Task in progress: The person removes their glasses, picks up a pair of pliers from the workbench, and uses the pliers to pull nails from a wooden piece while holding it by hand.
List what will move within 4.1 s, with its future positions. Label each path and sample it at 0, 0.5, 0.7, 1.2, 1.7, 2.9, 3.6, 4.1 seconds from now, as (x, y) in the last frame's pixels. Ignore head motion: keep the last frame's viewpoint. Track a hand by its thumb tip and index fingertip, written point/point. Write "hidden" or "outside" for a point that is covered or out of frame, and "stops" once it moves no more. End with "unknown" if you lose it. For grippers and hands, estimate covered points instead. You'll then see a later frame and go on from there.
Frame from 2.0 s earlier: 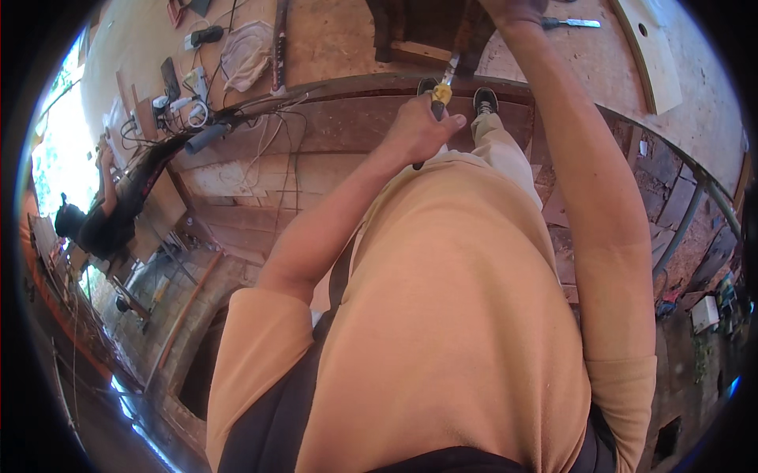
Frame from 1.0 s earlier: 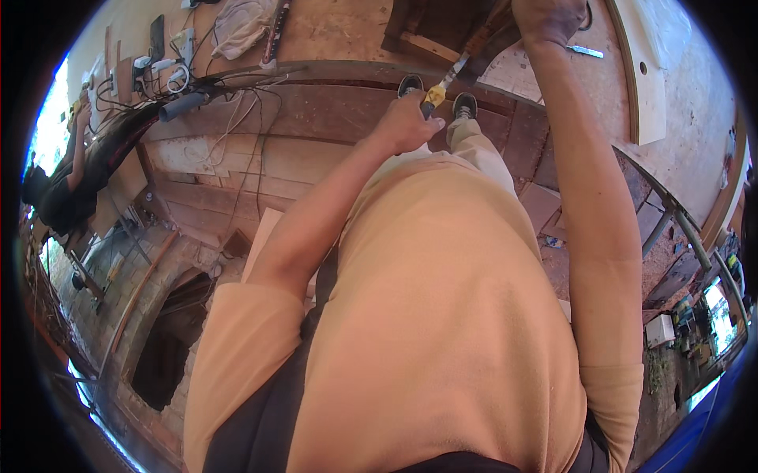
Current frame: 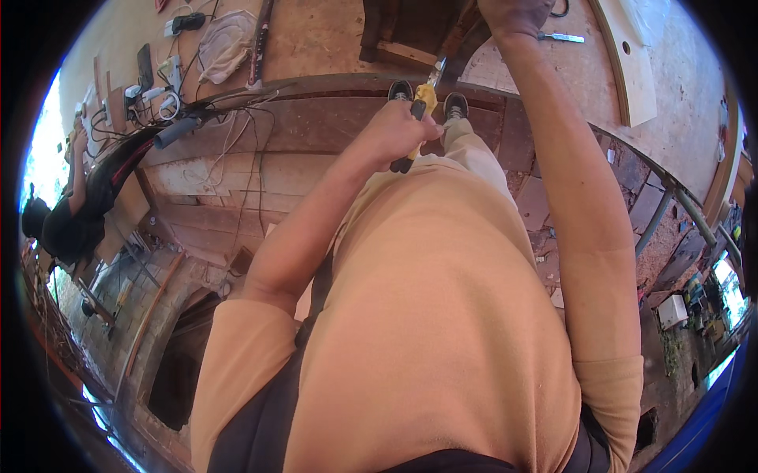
dark curved wooden piece: (422, 28) (421, 26) (424, 26) (419, 26) (420, 23) (428, 26) (457, 11) (440, 25)
left hand: (438, 130)/(425, 137) (441, 125)/(431, 128) (434, 125)/(426, 128) (445, 114)/(433, 123) (443, 118)/(429, 128) (419, 93)/(443, 106) (448, 110)/(451, 121) (437, 117)/(425, 127)

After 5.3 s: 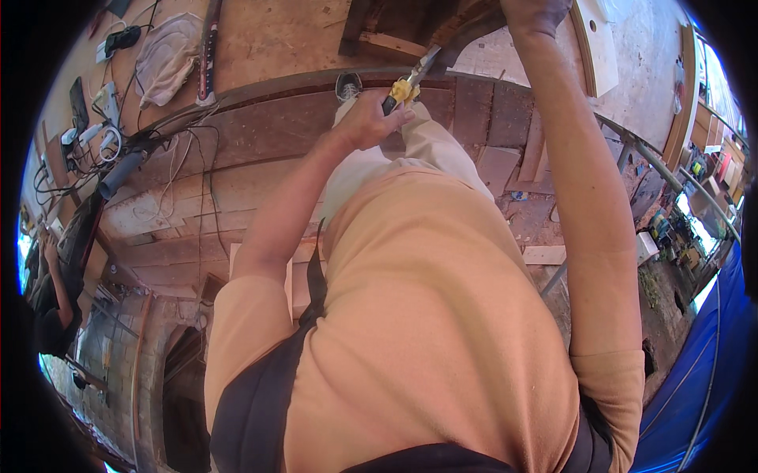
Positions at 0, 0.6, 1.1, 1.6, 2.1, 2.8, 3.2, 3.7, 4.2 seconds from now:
yellow-handled pliers: (404, 90) (403, 91) (399, 91) (384, 98) (403, 93) (408, 85) (396, 91) (386, 94) (418, 84)
dark curved wooden piece: (417, 26) (418, 23) (429, 21) (421, 22) (434, 19) (448, 11) (450, 9) (442, 10) (441, 9)
left hand: (411, 114)/(401, 111) (418, 119)/(393, 92) (404, 113)/(394, 98) (396, 127)/(382, 119) (419, 122)/(412, 121) (427, 101)/(418, 111) (419, 108)/(401, 118) (403, 121)/(389, 122) (436, 100)/(427, 106)

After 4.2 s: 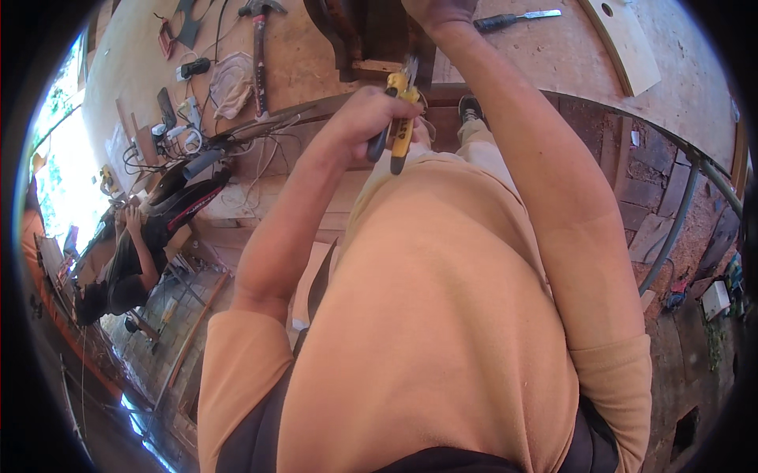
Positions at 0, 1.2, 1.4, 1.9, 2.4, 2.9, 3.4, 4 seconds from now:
yellow-handled pliers: (402, 97) (402, 98) (402, 98) (400, 110) (398, 115) (400, 102) (407, 105) (412, 110)
left hand: (418, 109)/(416, 116) (416, 105)/(417, 114) (417, 103)/(419, 110) (387, 71)/(412, 98) (411, 119)/(419, 124) (420, 137)/(420, 139) (416, 147)/(418, 154) (419, 136)/(418, 124)
right hand: outside outside outside (390, 67)/(388, 99) (386, 71)/(385, 103) (371, 92)/(379, 124) (380, 120)/(389, 130) (387, 129)/(393, 121)

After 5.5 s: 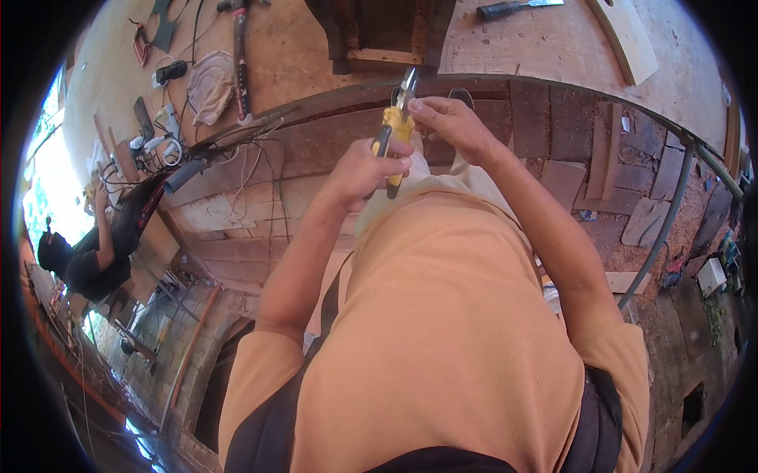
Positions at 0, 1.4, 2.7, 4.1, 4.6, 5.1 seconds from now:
yellow-handled pliers: (397, 122) (406, 86) (404, 90) (416, 89) (419, 88) (424, 91)
dark curved wooden piece: (384, 28) (384, 28) (384, 28) (384, 28) (384, 28) outside
left hand: (407, 161)/(409, 153) (426, 127)/(423, 135) (419, 134)/(420, 134) (423, 119)/(420, 96) (434, 115)/(425, 106) (436, 117)/(425, 114)
right hand: (411, 108)/(408, 116) (382, 84)/(389, 106) (389, 84)/(394, 118) (398, 100)/(400, 108) (434, 88)/(450, 88) unknown

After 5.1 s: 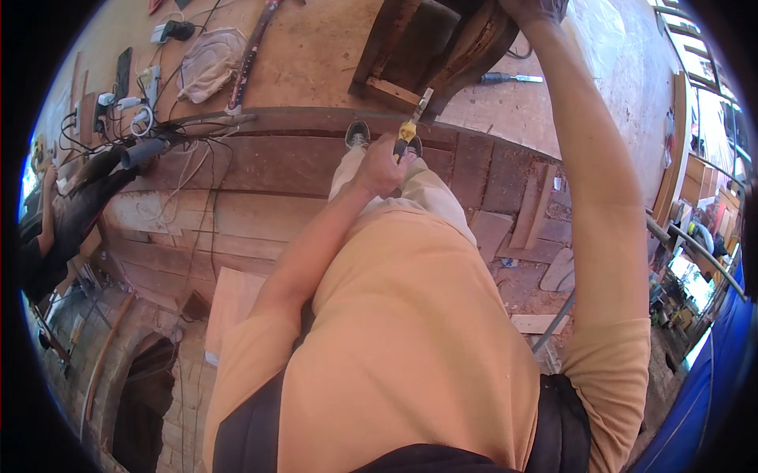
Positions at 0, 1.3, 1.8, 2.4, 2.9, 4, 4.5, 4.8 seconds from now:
yellow-handled pliers: (407, 130) (396, 118) (415, 103) (446, 102) (431, 105) (438, 106) (451, 117) (460, 110)
left hand: (412, 156)/(402, 151) (407, 156)/(394, 157) (428, 145)/(411, 143) (443, 130)/(428, 122) (433, 139)/(418, 130) (439, 146)/(429, 134) (447, 154)/(434, 146) (463, 148)/(448, 149)

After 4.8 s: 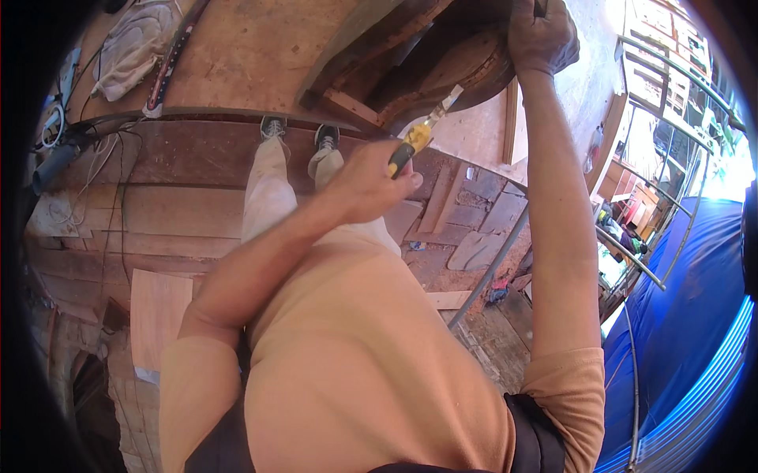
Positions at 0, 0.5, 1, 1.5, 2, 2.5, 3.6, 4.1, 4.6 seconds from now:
yellow-handled pliers: (418, 137) (321, 146) (241, 63) (247, 46) (239, 46) (235, 40) (223, 40) stops
dark curved wooden piece: (417, 61) (419, 50) (426, 36) (433, 35) (430, 36) (452, 39) stops
left hand: (417, 179)/(398, 175) (316, 186)/(304, 176) (247, 96)/(233, 74) (243, 85)/(240, 56) (238, 81)/(237, 56) (227, 80)/(226, 57) (221, 73)/(218, 51) (220, 73)/(216, 52) (224, 69)/(222, 50)
right hand: outside/(537, 5) outside/(534, 7) outside/(525, 2) outside/(521, 1) outside (532, 49)/(549, 54) (484, 213)/(488, 199) (628, 411)/(622, 375) (637, 334)/(623, 315)

